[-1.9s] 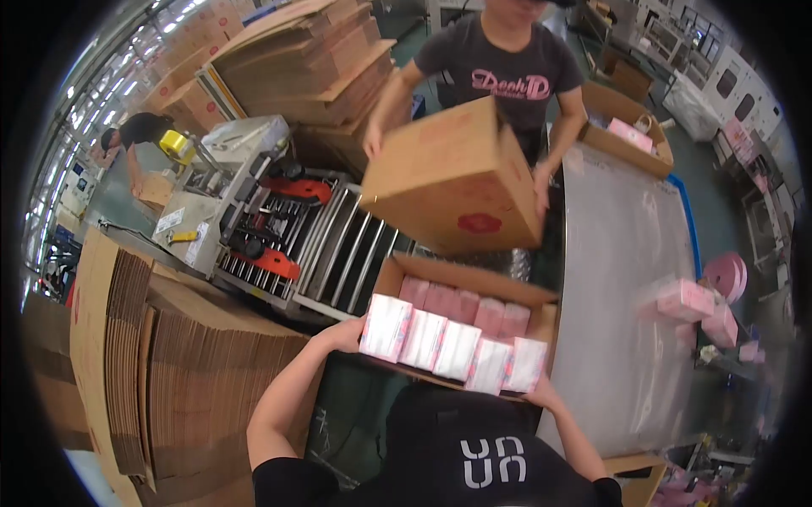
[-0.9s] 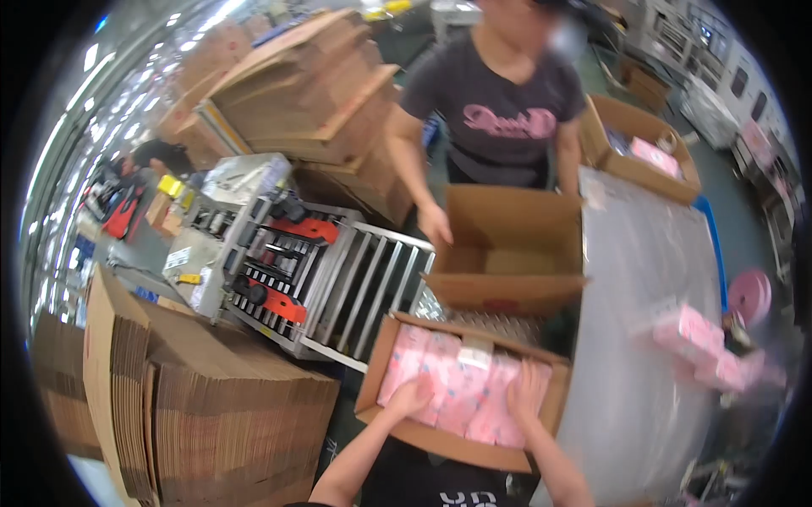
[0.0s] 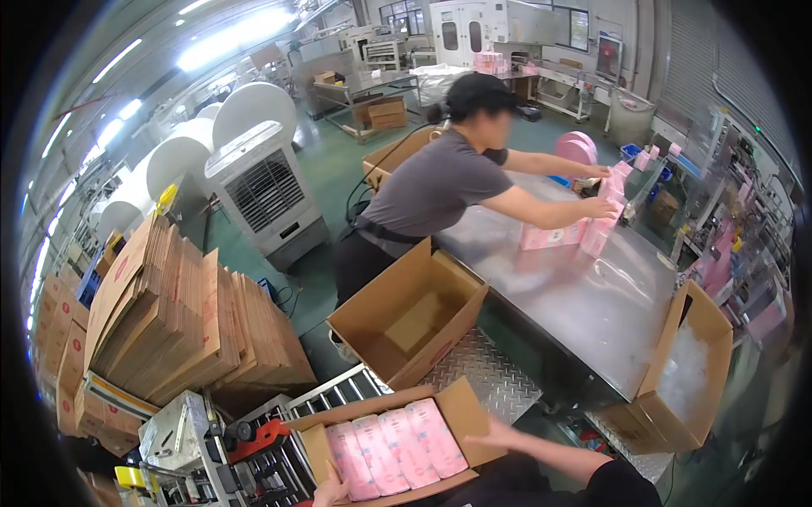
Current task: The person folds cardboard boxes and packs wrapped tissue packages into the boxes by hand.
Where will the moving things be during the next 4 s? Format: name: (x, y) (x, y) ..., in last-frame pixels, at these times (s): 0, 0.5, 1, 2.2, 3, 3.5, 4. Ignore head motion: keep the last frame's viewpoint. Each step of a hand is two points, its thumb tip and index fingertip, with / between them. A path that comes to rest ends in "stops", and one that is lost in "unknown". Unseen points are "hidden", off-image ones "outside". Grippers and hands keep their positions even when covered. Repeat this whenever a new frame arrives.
brown cardboard box: (396, 450) (359, 449) (336, 460) outside stops
brown cardboard box: hidden hidden hidden hidden outside (502, 441) (501, 427)
left hand: (352, 482)/(321, 461) (317, 419)/(307, 411) (343, 465)/(331, 454) unknown
right hand: (463, 445)/(462, 413) (412, 462)/(396, 423) (416, 455)/(414, 458) (513, 434)/(501, 429) (558, 452)/(530, 444) (555, 381)/(556, 366) (556, 363)/(570, 327)

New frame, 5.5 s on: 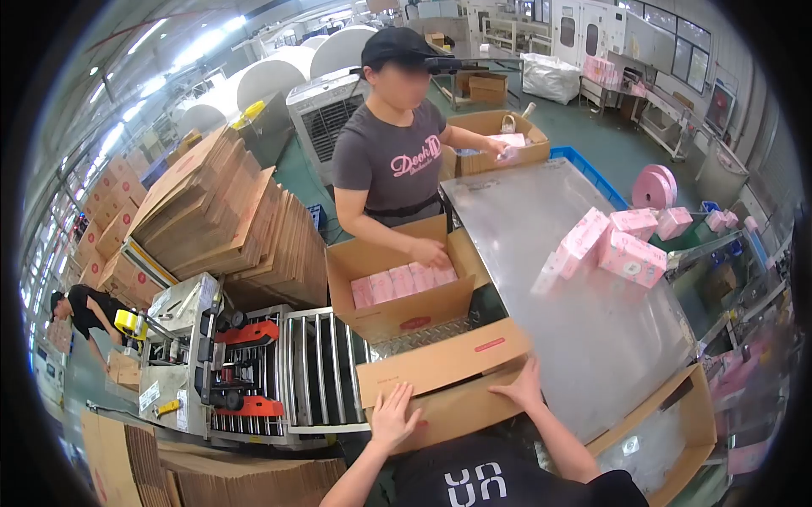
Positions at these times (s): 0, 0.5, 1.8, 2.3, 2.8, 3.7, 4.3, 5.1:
brown cardboard box: (447, 384) (352, 381) (436, 377) (447, 374) (445, 379) (436, 369) stops
small clear plastic piece: hidden hidden hidden (623, 446) (614, 420) (501, 357) hidden hidden
row of pink tissue packs: hidden hidden hidden hidden hidden (622, 256) (612, 262) (570, 278)
left hand: (416, 409)/(406, 388) (248, 385)/(254, 384) (377, 405)/(374, 410) (463, 432)/(471, 412) (464, 430)/(465, 422) (499, 352)/(499, 352) (513, 360)/(502, 366) (572, 291)/(549, 270)
right hand: (493, 389)/(534, 351) (437, 391)/(433, 388) (541, 370)/(529, 365) (608, 448)/(619, 443) (617, 418)/(619, 418) (501, 367)/(509, 342) (610, 275)/(602, 249) (606, 248)/(603, 227)

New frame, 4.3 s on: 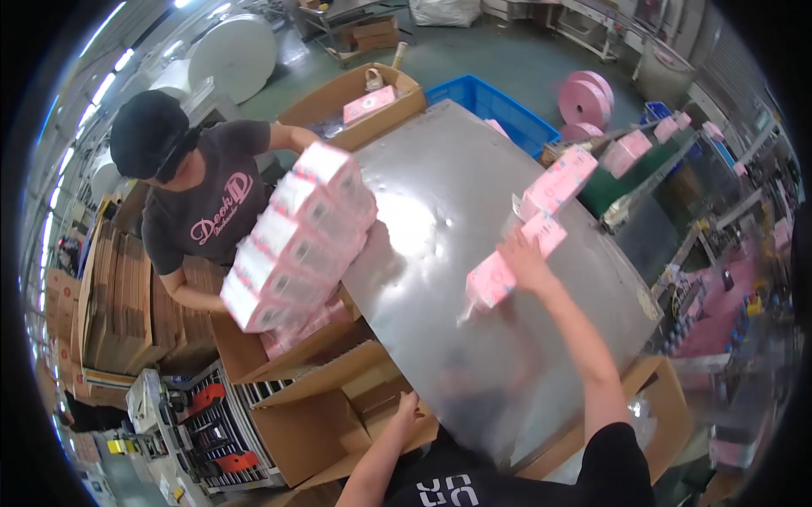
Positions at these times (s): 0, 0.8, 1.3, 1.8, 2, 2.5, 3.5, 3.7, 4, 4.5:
row of pink tissue packs: (514, 262) (430, 331) (437, 336) (452, 333) (451, 336) (465, 332) (451, 335) (437, 360) (441, 339) (323, 432)
left hand: (418, 389)/(412, 391) (437, 348)/(402, 320) (440, 345)/(398, 316) (440, 348)/(398, 323) (440, 347)/(397, 323) (444, 368)/(397, 339) (397, 369)/(405, 356) (395, 393)/(406, 372) (358, 398)/(365, 358) (281, 478)/(276, 458)
right hand: (513, 280)/(495, 245) (493, 256)/(488, 218) (498, 308)/(491, 280) (511, 200)/(519, 186) (522, 195)/(529, 192) (535, 296)/(540, 266) (518, 252)/(518, 226) (528, 254)/(530, 230) (559, 270)/(554, 244) (402, 444)/(397, 413)

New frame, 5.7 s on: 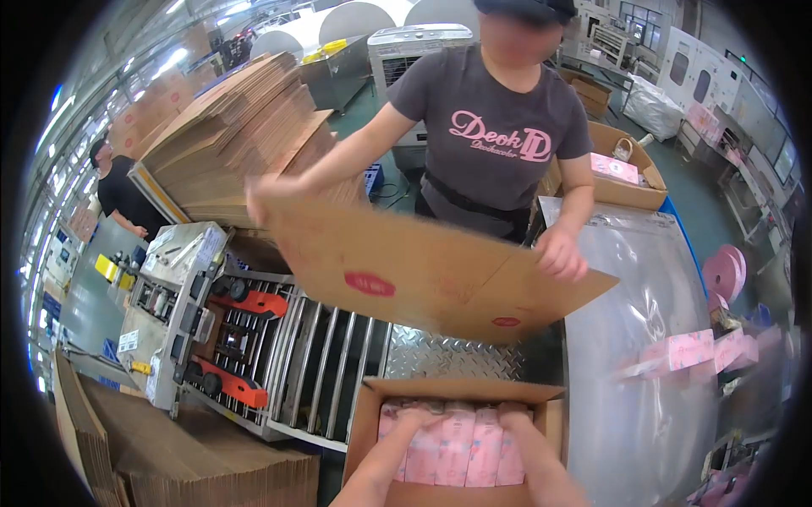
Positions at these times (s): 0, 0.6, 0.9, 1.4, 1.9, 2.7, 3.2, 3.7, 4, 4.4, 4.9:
row of pink tissue packs: (672, 354) (660, 353) (625, 363) (606, 359) (610, 380) (633, 406) (636, 407) (624, 452) (596, 417) (441, 493) (441, 454)
left hand: (451, 417)/(428, 405) (472, 442)/(471, 431) (616, 449)/(635, 422) (647, 394)/(644, 352) (657, 396)/(646, 350) (644, 419)/(628, 378) (628, 402)/(607, 404) (606, 473)/(593, 446) (499, 497)/(509, 448) (305, 487)/(303, 466) (380, 468)/(387, 435)
right hand: (500, 415)/(500, 413) (655, 391)/(664, 358) (640, 391)/(634, 354) (674, 388)/(674, 357) (691, 384)/(696, 366) (713, 339)/(718, 336) (707, 408)/(692, 410) (692, 483)/(690, 470) (687, 464)/(687, 436) outside/(554, 485) (512, 465)/(496, 433)

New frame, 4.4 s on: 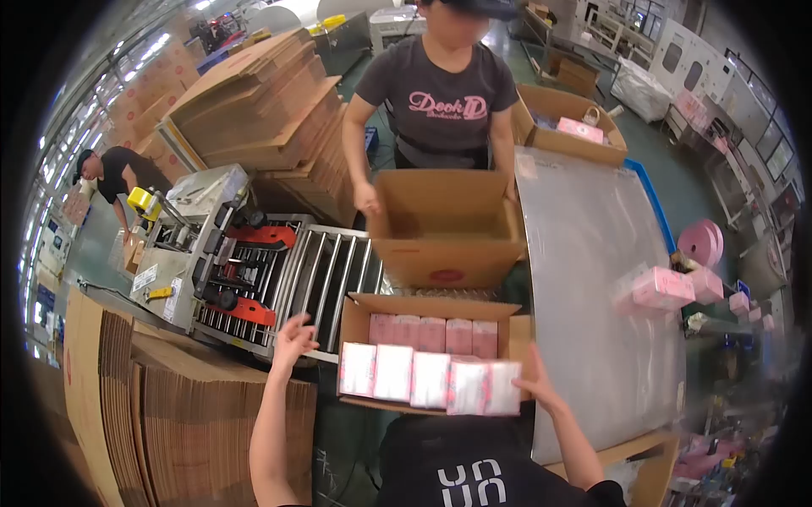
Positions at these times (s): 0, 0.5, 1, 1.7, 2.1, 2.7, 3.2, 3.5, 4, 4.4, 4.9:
brown cardboard box: (434, 352) (434, 352) (434, 352) (406, 319) (334, 293) (329, 295) (284, 264) (273, 264) (115, 263) stops
row of pink tissue packs: (429, 379) (428, 351) (430, 355) (405, 323) (349, 299) (349, 299) hidden hidden hidden hidden hidden
left hand: (315, 348)/(316, 329) (377, 340)/(384, 314) (376, 360)/(372, 347) (310, 292)/(316, 280) (309, 310)/(307, 284) (312, 271)/(309, 255) (264, 262)/(265, 255) (253, 269)/(250, 261) (138, 297)/(133, 284) (111, 322)/(100, 312) (107, 374)/(95, 356)
right hand: (510, 389)/(523, 353) (487, 341)/(472, 312) (451, 350)/(454, 330) (395, 310)/(418, 295) (338, 351)/(363, 327) (371, 327)/(398, 319) (329, 298)/(329, 294) (284, 316)/(293, 311) (390, 373)/(388, 355) (463, 410)/(462, 391) (485, 418)/(484, 401)

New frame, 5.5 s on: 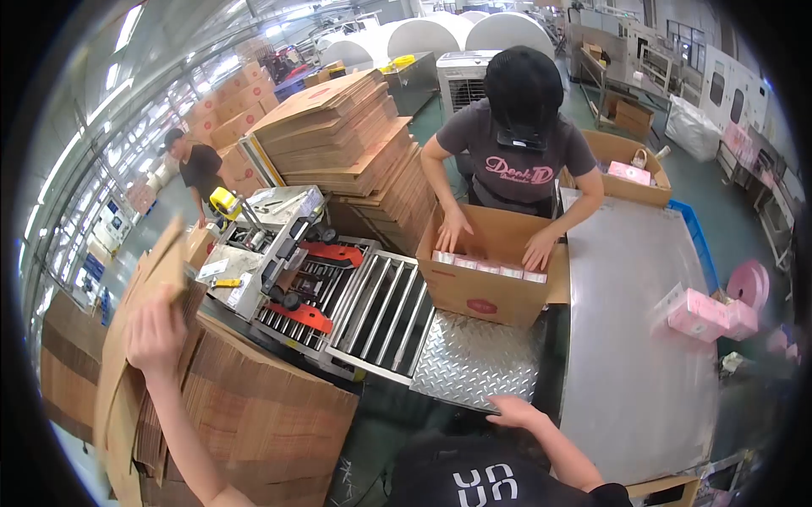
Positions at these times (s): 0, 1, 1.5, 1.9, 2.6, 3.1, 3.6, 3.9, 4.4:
brown cardboard box: (142, 342) (454, 336) (457, 342) (487, 371) (488, 373) (419, 338) (505, 344) (467, 339) (491, 356)
left hand: (165, 303)/(160, 300) (358, 317)/(359, 309) (370, 293)/(364, 272) (430, 410)/(458, 393) (465, 357)/(464, 338) (329, 287)/(342, 287) (414, 345)/(417, 332) (373, 342)/(373, 322) (417, 359)/(414, 361)
right hand: (486, 420)/(487, 398) (528, 323)/(568, 311) (559, 379)/(597, 341) (513, 411)/(537, 363) (538, 393)/(576, 381) (479, 374)/(482, 369) (424, 373)/(435, 351) (522, 383)/(521, 367) (577, 387)/(577, 378)

